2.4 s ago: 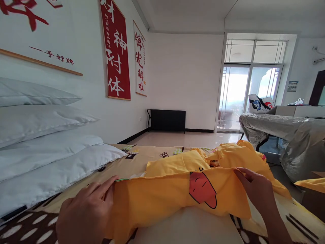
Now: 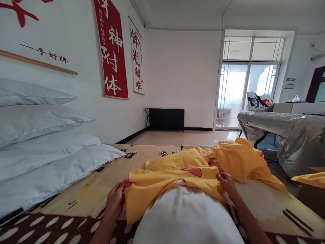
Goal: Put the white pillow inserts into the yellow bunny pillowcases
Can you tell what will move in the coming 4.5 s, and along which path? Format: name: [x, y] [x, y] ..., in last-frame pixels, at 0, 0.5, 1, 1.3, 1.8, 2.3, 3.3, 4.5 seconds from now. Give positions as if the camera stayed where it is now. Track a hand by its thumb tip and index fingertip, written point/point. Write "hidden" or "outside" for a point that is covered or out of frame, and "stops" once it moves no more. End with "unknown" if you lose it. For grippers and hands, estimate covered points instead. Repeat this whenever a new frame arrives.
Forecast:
yellow bunny pillowcase: [175, 174] [175, 174] [177, 171] [177, 164] [170, 170] stops
white pillow insert: [187, 217] [187, 217] [187, 217] [187, 217] [187, 217] [190, 205] [183, 199] [185, 214]
left hand: [129, 180]/[129, 184] [137, 184]/[139, 180] [136, 167]/[143, 169] [137, 153]/[138, 152] [129, 203]/[130, 190] [153, 199]/[154, 190] unknown
right hand: [216, 174]/[219, 180] [216, 177]/[214, 171] [214, 169]/[211, 166] [211, 160]/[208, 153] [239, 207]/[229, 182] [225, 184]/[223, 166] [241, 168]/[239, 170] [194, 208]/[201, 222]

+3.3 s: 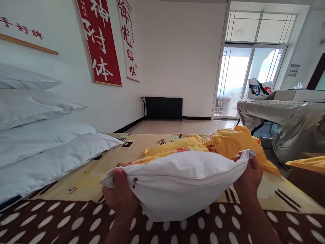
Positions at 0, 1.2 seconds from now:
white pillow insert: [182, 184] [185, 200]
right hand: [241, 154]/[239, 156] [193, 194]/[200, 206]

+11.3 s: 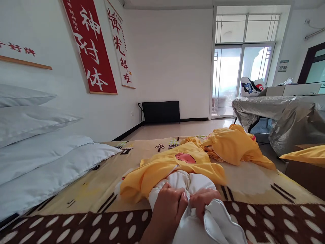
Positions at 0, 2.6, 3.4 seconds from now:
yellow bunny pillowcase: [175, 163] [175, 163] [166, 171]
white pillow insert: [189, 203] [177, 221] [178, 218]
left hand: [187, 194]/[183, 212] [196, 229]/[185, 242] [175, 172]/[168, 188]
right hand: [202, 212]/[206, 223] [181, 198]/[180, 207] [166, 236]/[167, 208]

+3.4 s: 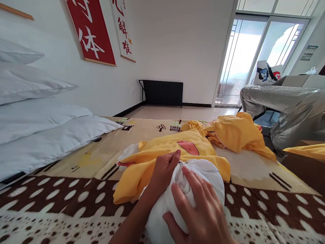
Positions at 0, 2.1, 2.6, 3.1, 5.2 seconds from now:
yellow bunny pillowcase: [170, 149] hidden hidden [179, 139] [173, 148]
white pillow insert: [184, 197] [177, 193] [176, 193] [178, 187] hidden
right hand: [171, 211]/[173, 186] [187, 200]/[182, 187] [188, 192]/[187, 186] [194, 167]/[195, 164] unknown

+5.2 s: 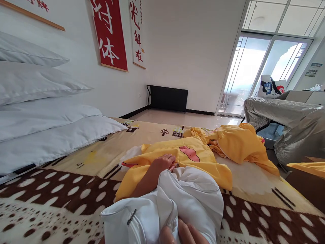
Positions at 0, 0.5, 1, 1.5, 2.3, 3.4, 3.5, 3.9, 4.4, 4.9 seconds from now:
yellow bunny pillowcase: [175, 153] [174, 154] [161, 152] [164, 146] [173, 151] [169, 142] [170, 143] [172, 143] [170, 143] [177, 147]
white pillow insert: hidden hidden [186, 183] [202, 168] [174, 203] [190, 179] [191, 179] [191, 179] [194, 175] [211, 174]
left hand: [173, 166]/[174, 165] [171, 165]/[170, 161] [153, 168]/[154, 168] [159, 155]/[161, 155] [166, 156]/[160, 161] [168, 161]/[174, 155] [167, 160]/[170, 154] [172, 165]/[173, 156] [172, 159]/[173, 160] [190, 170]/[188, 175]

